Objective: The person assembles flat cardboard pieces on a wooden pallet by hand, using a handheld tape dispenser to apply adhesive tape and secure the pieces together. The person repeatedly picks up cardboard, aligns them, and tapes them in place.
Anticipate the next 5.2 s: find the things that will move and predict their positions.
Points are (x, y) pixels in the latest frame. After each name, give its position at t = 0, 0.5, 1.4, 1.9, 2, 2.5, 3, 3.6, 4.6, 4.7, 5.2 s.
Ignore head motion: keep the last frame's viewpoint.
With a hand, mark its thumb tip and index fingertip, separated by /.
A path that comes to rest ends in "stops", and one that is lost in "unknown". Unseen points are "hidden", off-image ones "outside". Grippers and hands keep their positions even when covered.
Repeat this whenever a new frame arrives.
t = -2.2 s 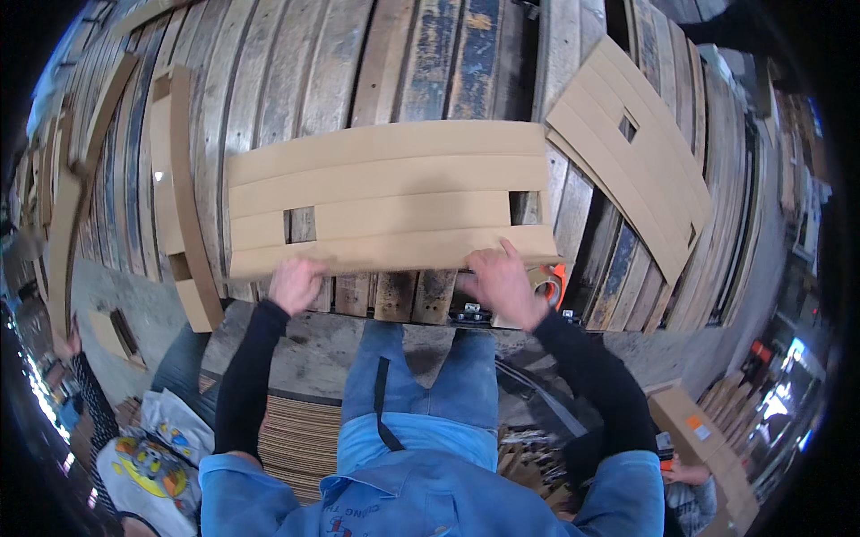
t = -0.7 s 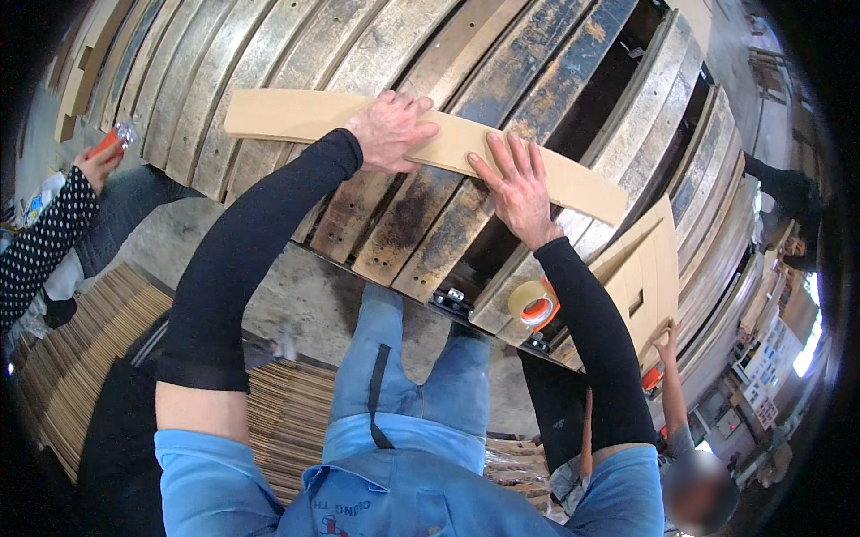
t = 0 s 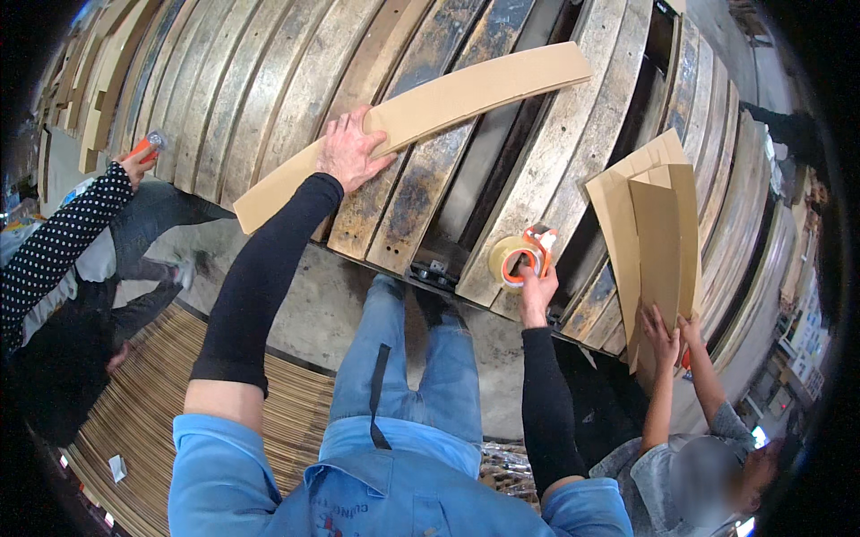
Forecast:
cardboard sheet folded into a tube: (400, 121) (376, 125) (399, 114) (397, 105) (391, 114) (381, 111) (381, 108) (354, 68) (646, 164) stops
orange tape dispenser: (521, 258) (408, 97) (444, 156) (408, 126) (429, 156) (413, 135) (417, 150) (520, 312) (626, 389) (628, 383) (645, 337)
cardboard sheet folded into a tube: (613, 215) (613, 215) (613, 215) (613, 215) (613, 215) (613, 215) (613, 215) (613, 215) (635, 285) (616, 301) (609, 291)
left hand: (390, 157)/(378, 139) (392, 156)/(383, 138) (397, 144)/(416, 109) (386, 158)/(379, 135) (386, 159)/(376, 138) (362, 120)/(362, 99) (385, 120)/(368, 99) (383, 117)/(370, 91) (563, 282)/(573, 284) (545, 277)/(551, 283) (613, 276)/(628, 251)
right hand: (522, 269)/(532, 262) (413, 109)/(412, 79) (444, 188)/(438, 159) (419, 160)/(408, 136) (435, 189)/(423, 158) (424, 171)/(410, 141) (420, 174)/(414, 156) (531, 322)/(526, 290) (629, 388)/(635, 368) (631, 381)/(633, 362) (646, 333)/(645, 318)

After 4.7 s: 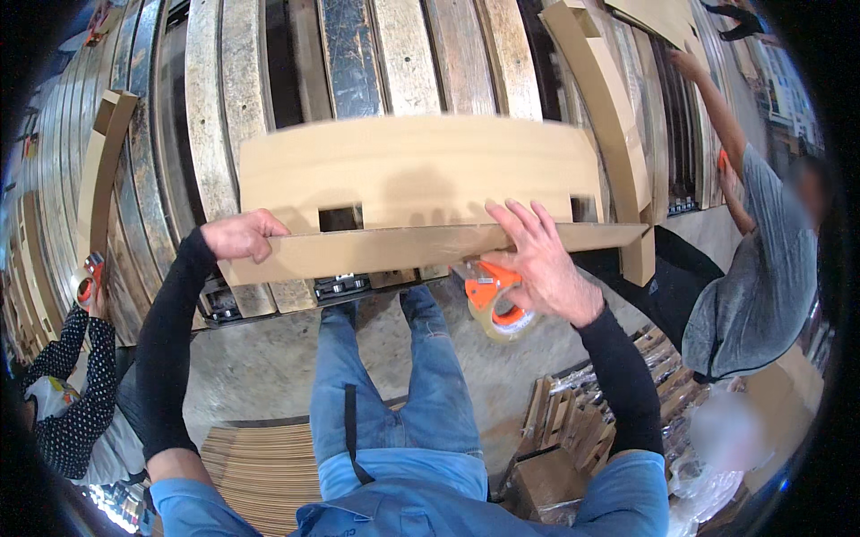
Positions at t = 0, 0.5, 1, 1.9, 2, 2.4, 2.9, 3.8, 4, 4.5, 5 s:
orange tape dispenser: (497, 295) (501, 213) (486, 232) (492, 268) (497, 271) (519, 261) (503, 195) (458, 104) (425, 109) (465, 132) (454, 136)
cardboard sheet folded into a tube: (423, 199) (422, 191) (441, 226) (481, 231) (485, 231) (483, 204) (438, 164) (408, 130) (412, 137) (409, 135) (433, 144)
left hand: (257, 259)/(285, 253) (359, 186)/(350, 147) (394, 223)/(384, 204) (433, 299)/(429, 282) (446, 305)/(440, 293) (444, 282)/(436, 279) (410, 220)/(408, 214) (430, 148)/(410, 144) (438, 151)/(418, 149) (430, 154)/(412, 140) (434, 165)/(412, 128)
right hand: (510, 287)/(492, 260) (506, 206)/(489, 187) (503, 222)/(476, 199) (492, 263)/(500, 247) (493, 262)/(499, 247) (515, 247)/(512, 227) (507, 174)/(477, 169) (466, 114)/(452, 78) (420, 105)/(416, 92) (482, 149)/(467, 131) (479, 158)/(459, 133)

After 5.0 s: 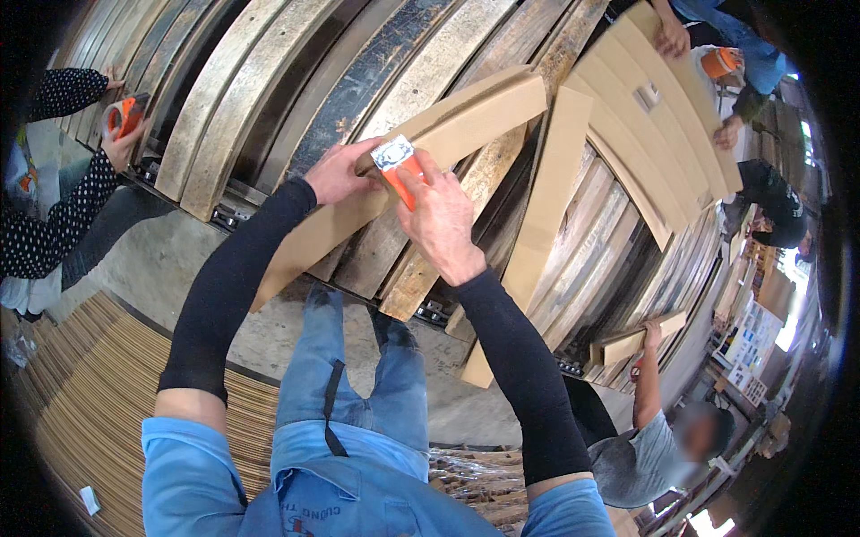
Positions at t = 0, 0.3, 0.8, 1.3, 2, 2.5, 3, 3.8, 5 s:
orange tape dispenser: (402, 170) (394, 163) (437, 220) (393, 162) (419, 202) (462, 340) (547, 380) (570, 315) (575, 406)
cardboard sheet folded into a tube: (390, 168) (389, 173) (386, 164) (365, 144) (397, 134) (363, 113) (290, 95) stops
cardboard sheet folded into a tube: (543, 222) (543, 222) (543, 222) (543, 222) (543, 222) (543, 222) (543, 222) (520, 277) (445, 219)
cardboard sheet folded into a tube: (640, 338) (640, 338) (640, 338) (640, 338) (640, 338) (640, 338) (640, 338) (559, 283) (533, 158)
left hand: (375, 184)/(383, 144) (389, 206)/(373, 176) (386, 196)/(365, 175) (356, 151)/(352, 142) (364, 160)/(360, 141) (354, 150)/(351, 115) (499, 271)/(469, 247) (526, 294)/(511, 274) (438, 284)/(414, 265)
right hand: (408, 201)/(407, 171) (398, 183)/(400, 169) (439, 245)/(435, 218) (399, 198)/(396, 171) (382, 202)/(386, 197) (468, 344)/(472, 312) (555, 386)/(547, 365) (569, 319)/(573, 292) (575, 406)/(583, 395)

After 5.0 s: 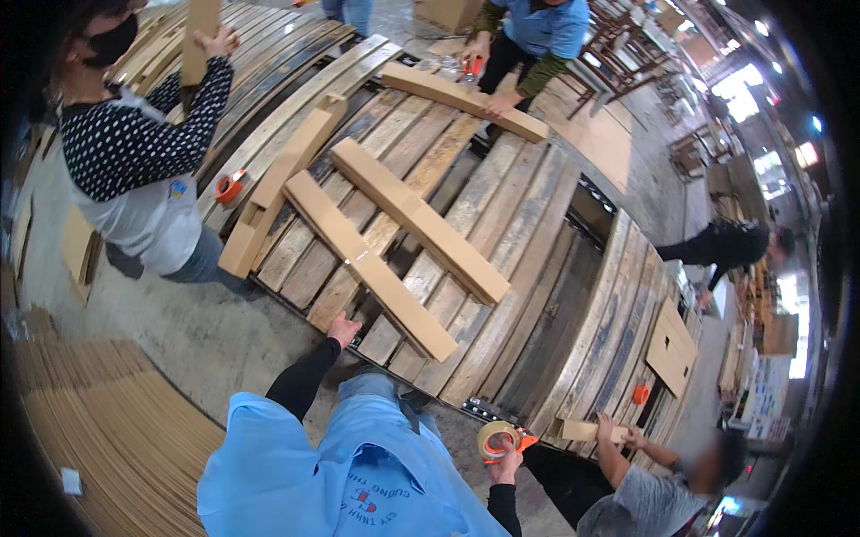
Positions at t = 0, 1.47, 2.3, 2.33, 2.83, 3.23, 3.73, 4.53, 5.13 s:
orange tape dispenser: (503, 442) (533, 419) (516, 440) (516, 441) (516, 454) (512, 447) (519, 454) (576, 424) (592, 421)
cardboard sheet folded into a tube: (594, 432) (594, 432) (594, 432) (594, 432) (594, 432) (594, 432) (594, 432) (594, 432) (623, 386)
left hand: (358, 323)/(344, 313) (413, 355)/(398, 340) (428, 370)/(415, 356) (431, 368)/(418, 355) (449, 365)/(438, 351) (442, 364)/(433, 351) (457, 366)/(446, 345) (462, 380)/(448, 357) (442, 436)/(425, 427)
right hand: (501, 440)/(510, 431) (530, 420)/(520, 421) (518, 437)/(514, 438) (518, 439)/(514, 439) (516, 449)/(514, 451) (516, 446)/(514, 446) (521, 454)/(519, 453) (578, 425)/(576, 420) (595, 421)/(592, 417)

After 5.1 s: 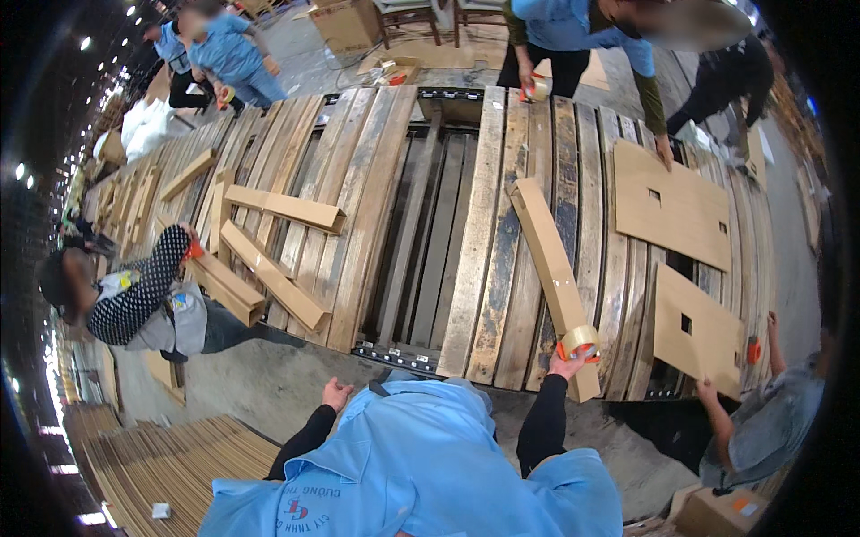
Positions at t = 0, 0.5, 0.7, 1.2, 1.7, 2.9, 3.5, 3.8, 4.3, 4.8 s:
orange tape dispenser: (579, 346) (524, 283) (486, 256) (520, 367) (539, 399) (554, 384) (564, 384) (572, 383) (583, 382) (586, 385)
cardboard sheet folded into a tube: (556, 279) (467, 223) (422, 223) (434, 217) stops
left hand: (349, 386)/(338, 381) (361, 343)/(349, 336) (358, 341)/(351, 342) (379, 364)/(372, 360) (421, 299)/(409, 283) (439, 345)/(429, 330) (441, 339)/(426, 320) (456, 345)/(441, 328) (461, 341)/(445, 327) (474, 352)/(460, 334)
right hand: (579, 345)/(582, 340) (526, 279)/(522, 270) (484, 257)/(480, 248) (516, 365)/(519, 364) (540, 403)/(540, 407) (552, 383)/(554, 386) (565, 382)/(568, 385) (571, 379)/(573, 381) (581, 379)/(584, 378) (585, 382)/(588, 381)

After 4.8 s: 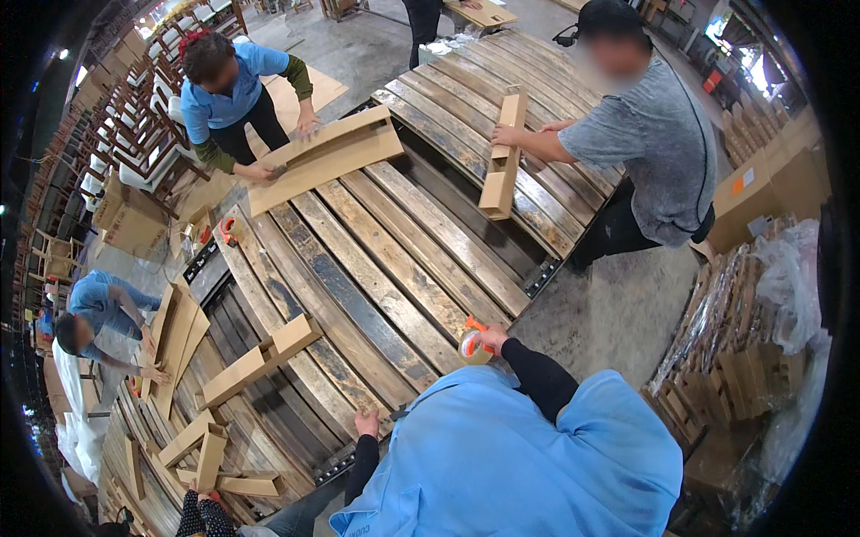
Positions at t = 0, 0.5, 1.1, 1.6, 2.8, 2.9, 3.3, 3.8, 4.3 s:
orange tape dispenser: (476, 342) (484, 335) (508, 329) (559, 369) (622, 405) (623, 397) (635, 339) (655, 244) (635, 199)
cardboard sheet folded into a tube: (504, 153) (504, 153) (423, 285) stops
left hand: (374, 409)/(358, 406) (383, 402)/(368, 399) (397, 387)/(378, 380) (395, 363)/(383, 360) (545, 333)/(531, 329) (558, 324)/(546, 320) (557, 303)/(544, 302) (546, 242)/(529, 242) (532, 189)/(519, 205)
right hand: (472, 343)/(476, 337) (478, 333)/(484, 326) (508, 328)/(510, 322) (559, 365)/(562, 364) (623, 400)/(624, 400) (621, 394)/(621, 393) (637, 341)/(636, 340) (659, 246)/(656, 247) (638, 199)/(635, 201)

